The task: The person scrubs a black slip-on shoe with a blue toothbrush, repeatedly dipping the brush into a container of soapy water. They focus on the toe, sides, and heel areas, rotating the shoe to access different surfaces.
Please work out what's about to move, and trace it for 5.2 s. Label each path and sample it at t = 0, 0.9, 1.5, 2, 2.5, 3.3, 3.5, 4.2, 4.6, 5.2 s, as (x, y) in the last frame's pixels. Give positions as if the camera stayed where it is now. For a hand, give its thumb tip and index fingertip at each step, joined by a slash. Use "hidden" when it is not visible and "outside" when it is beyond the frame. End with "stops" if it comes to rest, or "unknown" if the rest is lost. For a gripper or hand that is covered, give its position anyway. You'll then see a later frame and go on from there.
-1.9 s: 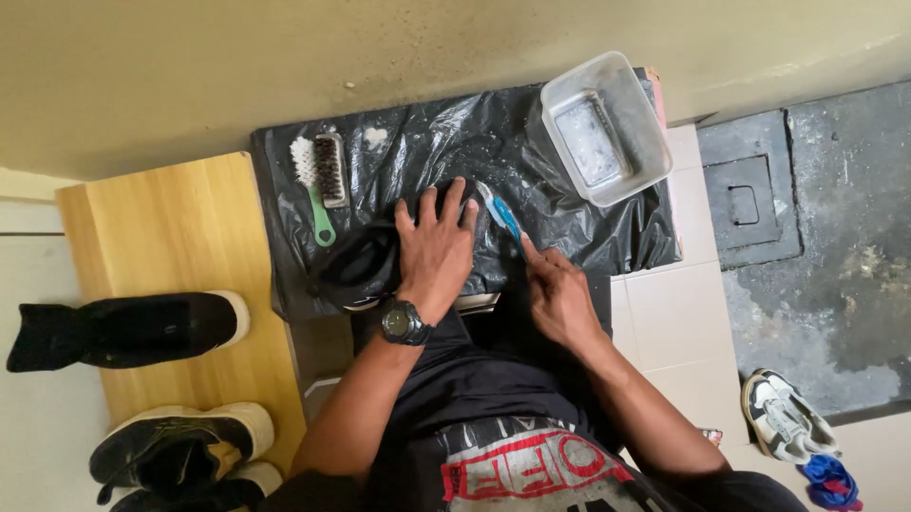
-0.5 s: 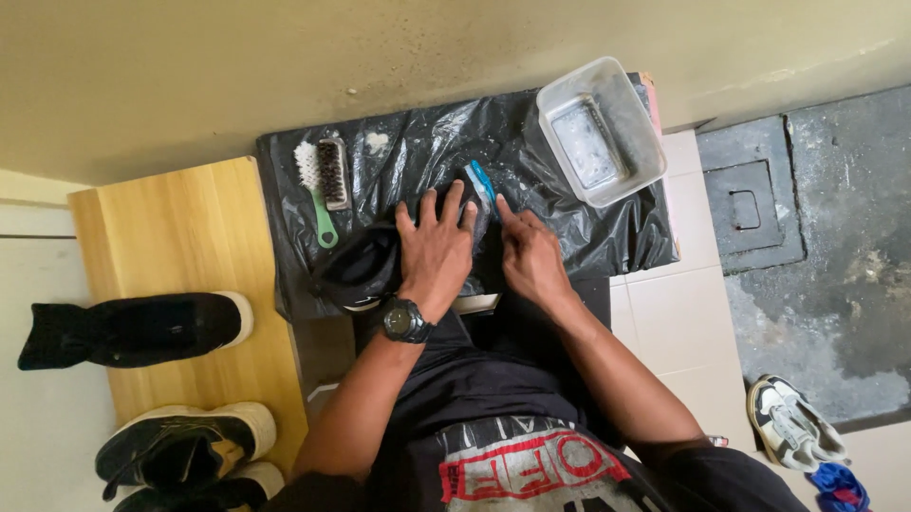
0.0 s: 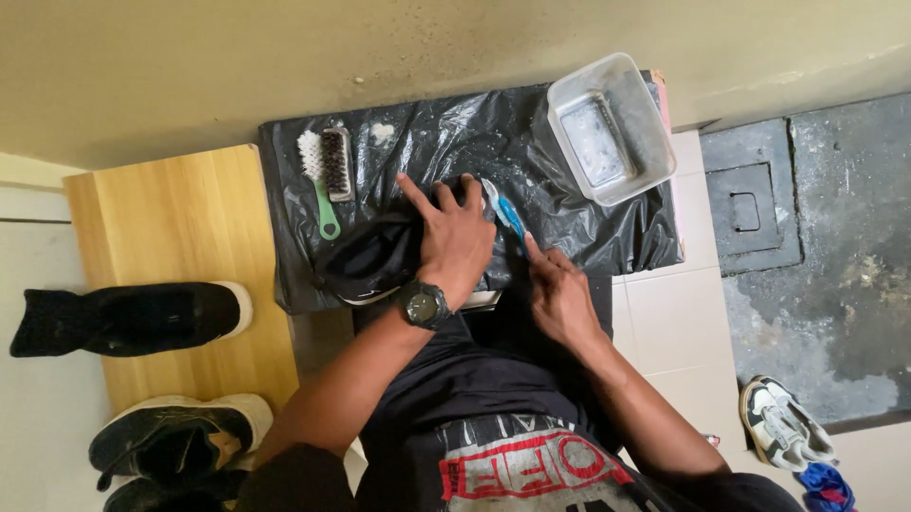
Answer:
blue toothbrush: (517, 225) (501, 195) (519, 224) (498, 176) (518, 230) (502, 194) (513, 220) (491, 183) (504, 204) (507, 205)
right hand: (538, 273)/(523, 238) (520, 244)/(507, 205) (536, 271)/(523, 228) (516, 226)/(503, 185) (537, 280)/(523, 242) (525, 242)/(511, 204) (530, 268)/(520, 229) (511, 228)/(495, 190) (522, 255)/(510, 218) (522, 251)/(512, 215)

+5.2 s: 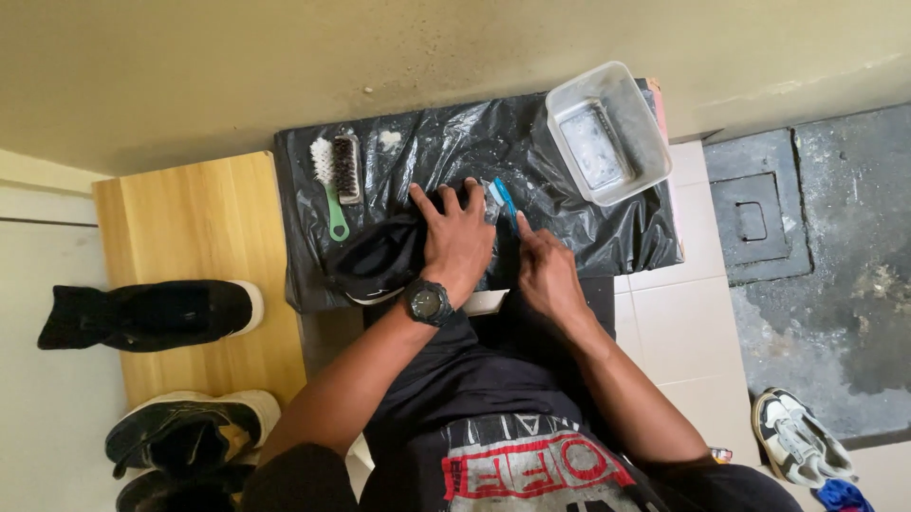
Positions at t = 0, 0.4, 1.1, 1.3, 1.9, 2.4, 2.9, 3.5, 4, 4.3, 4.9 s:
blue toothbrush: (511, 209) (502, 191) (512, 214) (497, 191) (524, 228) (626, 179) (632, 143) (609, 121) (632, 136) (604, 128) (592, 108)
left hand: (483, 226)/(468, 226) (484, 224)/(466, 222) (480, 225)/(465, 228) (478, 225)/(463, 228) (477, 221)/(474, 205) (431, 262)/(394, 220) (440, 245)/(387, 209) (440, 237)/(390, 213) (437, 236)/(389, 211) (437, 241)/(390, 210) (439, 255)/(391, 216)
right hand: (526, 253)/(516, 219) (520, 237)/(507, 202) (530, 258)/(518, 222) (515, 236)/(500, 198) (544, 273)/(530, 234) (642, 231)/(650, 187) (656, 169)/(639, 166) (626, 149)/(618, 156) (659, 153)/(662, 107) (619, 122)/(649, 92) (537, 126)/(545, 118)

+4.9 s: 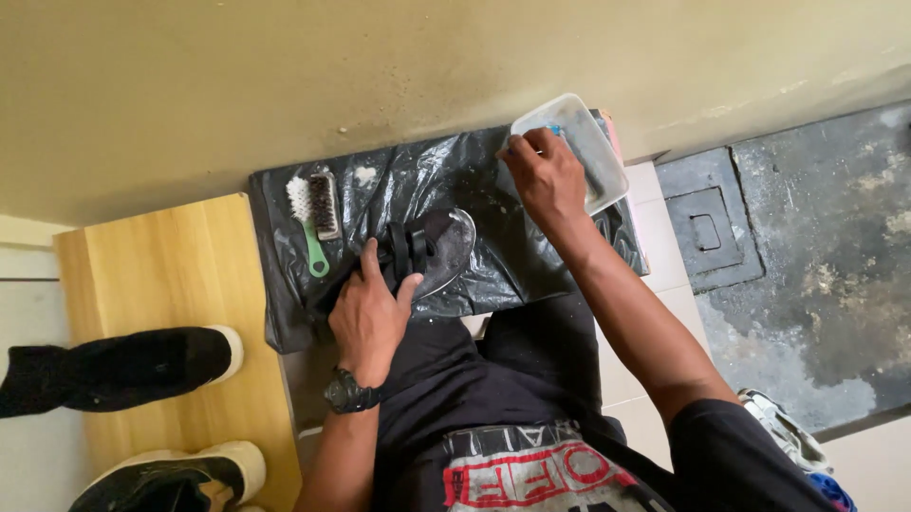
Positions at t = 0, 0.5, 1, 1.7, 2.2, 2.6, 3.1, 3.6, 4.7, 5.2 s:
black slip-on shoe with white sole: (400, 265) (399, 262) (400, 261) (400, 261) (401, 261) (400, 262) (412, 269) (414, 227) (451, 201) (452, 200)
blue toothbrush: (552, 132) (533, 134) (543, 152) (564, 143) (543, 160) (560, 166) (598, 200) (609, 205) (604, 203) (533, 265)
left hand: (419, 278)/(369, 243) (420, 277)/(370, 245) (420, 278)/(370, 245) (421, 279)/(370, 248) (422, 276)/(370, 247) (408, 266)/(376, 250) (393, 264)/(394, 254) (391, 234)/(382, 210) (497, 236)/(474, 182) (481, 207)/(483, 177)
right hand: (503, 151)/(511, 143) (498, 159)/(501, 153) (545, 156)/(548, 147) (558, 156)/(562, 146) (542, 171)/(545, 164) (585, 175)/(583, 171) (634, 200)/(629, 201) (649, 192)/(647, 202) (623, 250)/(631, 238) (558, 301)/(544, 277)

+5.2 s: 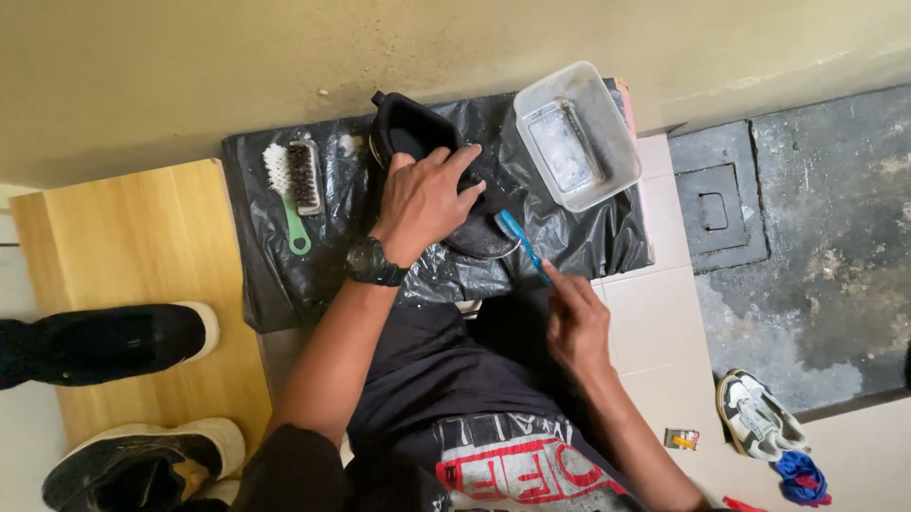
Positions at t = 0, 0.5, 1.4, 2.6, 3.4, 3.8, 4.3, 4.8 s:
black slip-on shoe with white sole: (444, 178) (443, 179) (437, 180) (440, 180) (439, 182) (439, 181) (440, 180) (416, 186)
blue toothbrush: (530, 252) (519, 209) (499, 238) (509, 223) (540, 256) (520, 224) (498, 237) (521, 269)
left hand: (476, 186)/(479, 153) (470, 178)/(475, 153) (467, 178)/(472, 155) (471, 188)/(472, 154) (470, 191)/(469, 153) (468, 188)/(470, 153) (465, 185)/(468, 152) (438, 202)/(445, 165)
right hand: (554, 292)/(540, 266) (546, 262)/(533, 231) (524, 292)/(510, 257) (538, 274)/(525, 241) (596, 296)/(566, 271) (571, 272)/(541, 235) (544, 292)/(515, 251) (566, 300)/(541, 274)

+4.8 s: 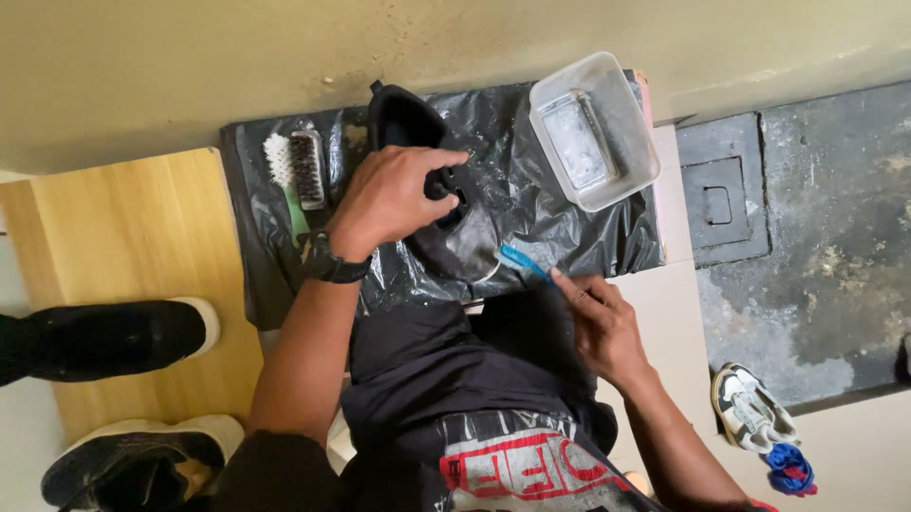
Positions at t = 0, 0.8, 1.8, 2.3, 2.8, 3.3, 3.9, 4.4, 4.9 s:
black slip-on shoe with white sole: (428, 182) (403, 200) (408, 201) (412, 199) stops
blue toothbrush: (534, 269) (478, 244) (487, 265) (469, 207) (496, 283) (490, 292) (492, 243) (500, 283) (498, 271)
left hand: (452, 200)/(460, 160) (410, 203)/(387, 201) (411, 200)/(393, 199) (418, 200)/(402, 197) (421, 194)/(406, 192) (417, 195)/(401, 193) (422, 195)/(408, 193) stops
right hand: (580, 301)/(556, 275) (520, 262)/(496, 247) (546, 292)/(512, 268) (529, 232)/(493, 209) (530, 313)/(509, 291) (514, 313)/(502, 295) (510, 284)/(502, 257) (516, 323)/(508, 297) (514, 312)/(506, 284)

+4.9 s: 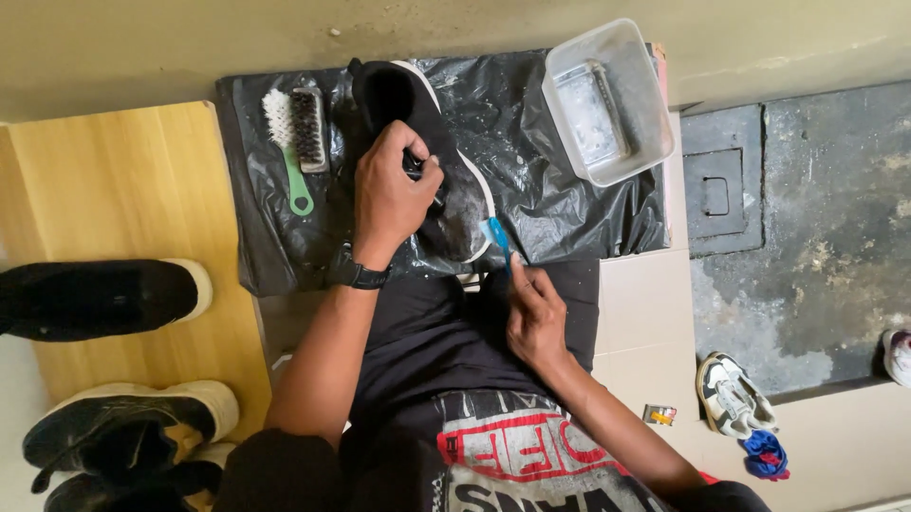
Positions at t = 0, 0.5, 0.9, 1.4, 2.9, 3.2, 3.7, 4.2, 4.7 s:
black slip-on shoe with white sole: (426, 162) (434, 158) (450, 153) stops
blue toothbrush: (505, 246) (507, 208) (514, 254) (511, 200) (458, 230) (477, 229) (507, 201) (501, 216) (478, 231)
left hand: (430, 160)/(419, 159) (443, 156)/(436, 153) (468, 140)/(475, 143) (480, 154)/(479, 137) (492, 121)/(482, 121) (493, 122)/(483, 116) (486, 124)/(481, 118) (492, 130)/(487, 129) (492, 134)/(488, 129)
right hand: (519, 288)/(513, 260) (528, 258)/(517, 224) (547, 298)/(528, 266) (556, 248)/(529, 202) (497, 286)/(469, 231) (528, 284)/(494, 237) (563, 241)/(524, 207) (537, 251)/(510, 217) (512, 255)/(487, 234)

